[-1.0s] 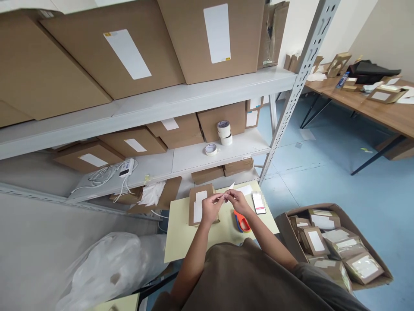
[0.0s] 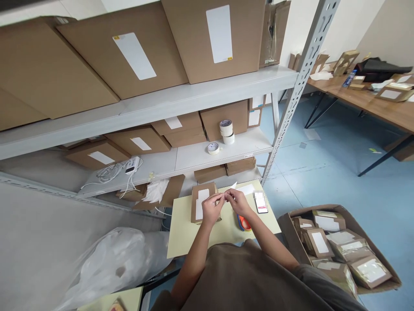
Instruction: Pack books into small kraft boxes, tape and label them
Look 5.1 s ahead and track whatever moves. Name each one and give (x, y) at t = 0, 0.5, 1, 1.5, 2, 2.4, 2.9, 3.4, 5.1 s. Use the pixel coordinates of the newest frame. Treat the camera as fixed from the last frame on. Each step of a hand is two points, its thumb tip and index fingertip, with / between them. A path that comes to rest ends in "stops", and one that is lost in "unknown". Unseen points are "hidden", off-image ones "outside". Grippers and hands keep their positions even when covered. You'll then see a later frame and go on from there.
white adhesive label: (230, 188) (228, 189) (228, 190) (228, 190) (227, 193) (227, 192) (225, 194) (224, 193) (124, 224)
left hand: (224, 197)/(225, 195) (220, 196)/(222, 194) (221, 198)/(223, 195) (221, 200)/(223, 197) (219, 199)/(221, 198) (220, 201)/(223, 198) (217, 200)/(219, 199) (221, 204)/(222, 200) (118, 225)/(127, 224)
right hand: (224, 194)/(224, 198) (222, 194)/(222, 198) (223, 196)/(223, 200) (223, 199)/(221, 202) (221, 199)/(221, 204) (223, 198)/(222, 203) (222, 203)/(220, 205) (225, 201)/(225, 204) (137, 190)/(145, 194)

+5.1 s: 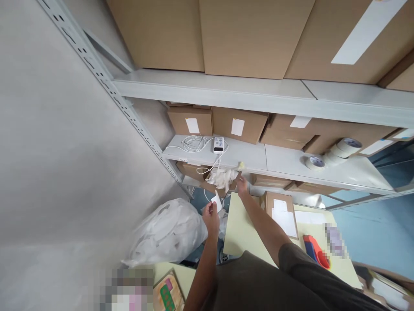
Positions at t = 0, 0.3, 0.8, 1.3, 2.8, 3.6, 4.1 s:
white adhesive label: (217, 203) (236, 197) (277, 208) (276, 215) (272, 216) (273, 218) (250, 203)
small taped kraft box: (281, 217) (281, 217) (281, 217) (281, 217) (281, 217) (274, 213) (258, 207)
left hand: (215, 203)/(215, 203) (241, 205)/(240, 206) (275, 215)/(268, 214) (272, 222)/(270, 222) (269, 225)/(265, 223) (274, 224)/(276, 215) unknown
right hand: (234, 173)/(236, 179) (250, 199)/(245, 206) (284, 219)/(282, 221) (282, 224)/(282, 223) (277, 229)/(279, 228) (289, 234)/(288, 226) (276, 222)/(273, 219)

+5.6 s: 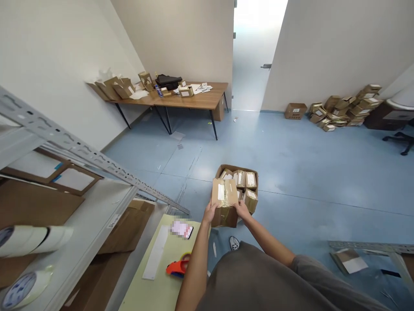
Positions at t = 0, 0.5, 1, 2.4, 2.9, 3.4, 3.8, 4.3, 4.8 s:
small taped kraft box: (224, 202) (228, 175) stops
orange and blue tape dispenser: (179, 267) (179, 267) (179, 267) (185, 270) (195, 256) (179, 259) outside outside outside
left hand: (218, 201)/(216, 197) (211, 172)/(205, 169) (195, 186)/(190, 181) outside/(145, 306) (186, 298)/(183, 293) outside outside outside unknown
right hand: (233, 203)/(234, 203) (236, 172)/(240, 168) (217, 180)/(219, 173) (176, 279)/(174, 266) (191, 277)/(191, 267) (178, 284)/(176, 275) outside outside outside

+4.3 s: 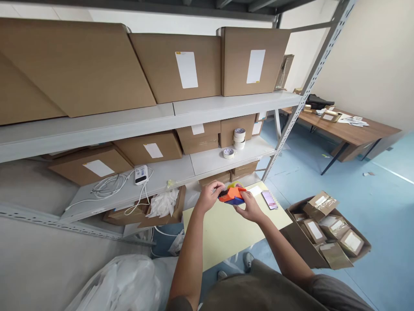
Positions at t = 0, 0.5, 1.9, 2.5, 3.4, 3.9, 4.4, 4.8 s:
orange and blue tape dispenser: (233, 195) (233, 183) (216, 162) stops
left hand: (223, 186)/(225, 189) (218, 174)/(221, 175) (216, 198)/(208, 190) (200, 239)/(194, 231) outside outside outside outside
right hand: (235, 204)/(235, 195) (236, 190)/(236, 182) (220, 167)/(216, 162) (215, 206)/(209, 201) outside outside outside outside

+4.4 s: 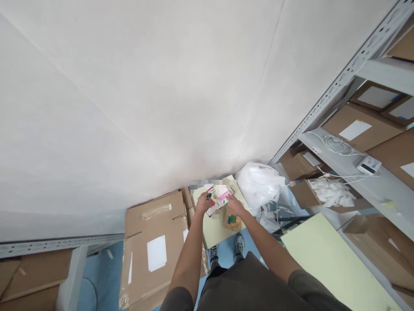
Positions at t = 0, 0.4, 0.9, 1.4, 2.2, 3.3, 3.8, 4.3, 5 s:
white and pink illustrated book: (219, 198) (209, 198) (222, 197) (302, 230) (362, 285) (314, 226) (313, 219) stops
left hand: (210, 199)/(210, 191) (198, 200)/(198, 195) (211, 199)/(211, 199) (291, 236)/(291, 219) (355, 280)/(357, 268) (311, 232)/(311, 226) (322, 225)/(326, 220) (397, 261)/(407, 255) (405, 255)/(409, 248)
right hand: (227, 208)/(224, 197) (214, 210)/(211, 198) (229, 201)/(233, 192) (329, 259)/(325, 246) outside (333, 241)/(328, 237) (341, 248)/(345, 242) outside outside

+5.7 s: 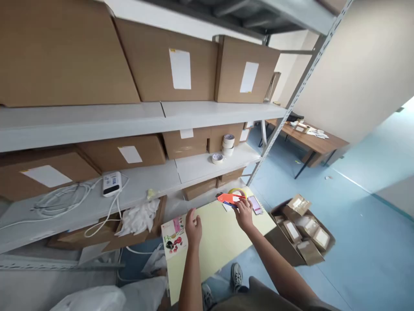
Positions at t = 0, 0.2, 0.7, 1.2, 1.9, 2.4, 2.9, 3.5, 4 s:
orange and blue tape dispenser: (233, 199) (242, 214) (243, 226) (244, 227) stops
left hand: (196, 216)/(195, 208) (203, 217)/(201, 209) (206, 243)/(204, 236) (216, 237)/(215, 230) (242, 207)/(241, 202) (244, 205)/(242, 200) (245, 204)/(242, 200) (239, 207)/(237, 201) (202, 240)/(200, 229)
right hand: (235, 207)/(232, 204) (246, 221)/(243, 219) (248, 231)/(244, 228) (252, 228)/(248, 220) (273, 206)/(271, 199) (259, 197)/(259, 192) (256, 198)/(257, 193) (256, 198)/(255, 191) (221, 226)/(217, 215)

